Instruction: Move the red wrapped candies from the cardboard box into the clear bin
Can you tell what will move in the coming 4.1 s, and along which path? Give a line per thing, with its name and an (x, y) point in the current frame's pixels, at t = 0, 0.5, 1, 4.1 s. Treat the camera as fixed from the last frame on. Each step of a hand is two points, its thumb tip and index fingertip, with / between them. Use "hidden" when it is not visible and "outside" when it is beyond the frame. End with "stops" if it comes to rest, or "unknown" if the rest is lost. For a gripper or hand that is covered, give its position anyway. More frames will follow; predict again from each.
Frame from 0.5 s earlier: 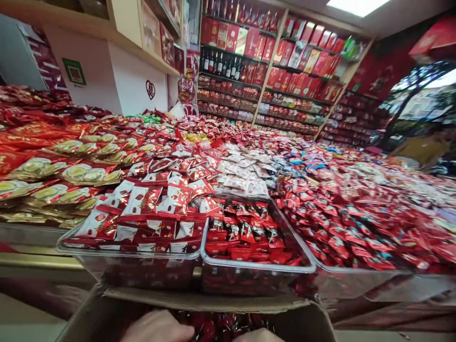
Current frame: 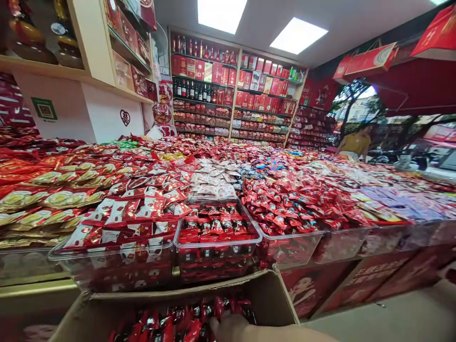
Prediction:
red and black wrapped candy: hidden hidden (200, 323) (217, 244)
right hand: (224, 338)/(216, 326) outside (205, 330)/(207, 331) (224, 242)/(222, 250)

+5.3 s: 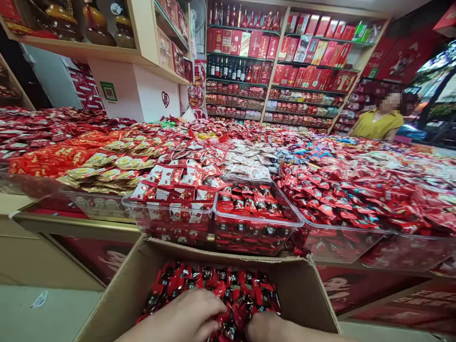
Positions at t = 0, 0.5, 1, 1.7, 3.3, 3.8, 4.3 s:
red and black wrapped candy: hidden (234, 299) (234, 293) (239, 287) hidden hidden (253, 202)
left hand: (215, 328)/(229, 320) (237, 314)/(237, 293) (234, 304)/(231, 291) (236, 315)/(237, 275) unknown
right hand: outside (241, 294)/(244, 298) (241, 299)/(242, 298) (242, 300)/(242, 270) unknown

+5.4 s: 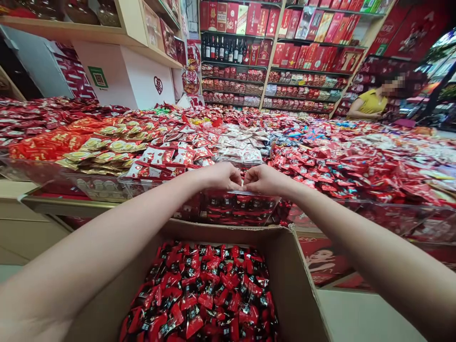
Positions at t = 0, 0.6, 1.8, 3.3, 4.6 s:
red and black wrapped candy: hidden hidden hidden (216, 269) (251, 181)
left hand: (241, 190)/(239, 190) (242, 190)/(232, 193) (185, 298)/(190, 290) (209, 270)/(208, 280) (235, 183)/(246, 184)
right hand: (244, 190)/(246, 188) (250, 183)/(253, 192) (245, 302)/(226, 282) (222, 276)/(219, 274) (258, 182)/(258, 185)

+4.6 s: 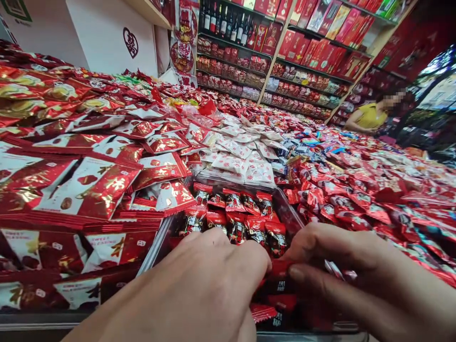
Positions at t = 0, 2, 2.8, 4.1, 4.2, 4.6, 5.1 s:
red and black wrapped candy: hidden hidden outside outside outside hidden (330, 266)
right hand: (294, 277)/(294, 288) outside unknown

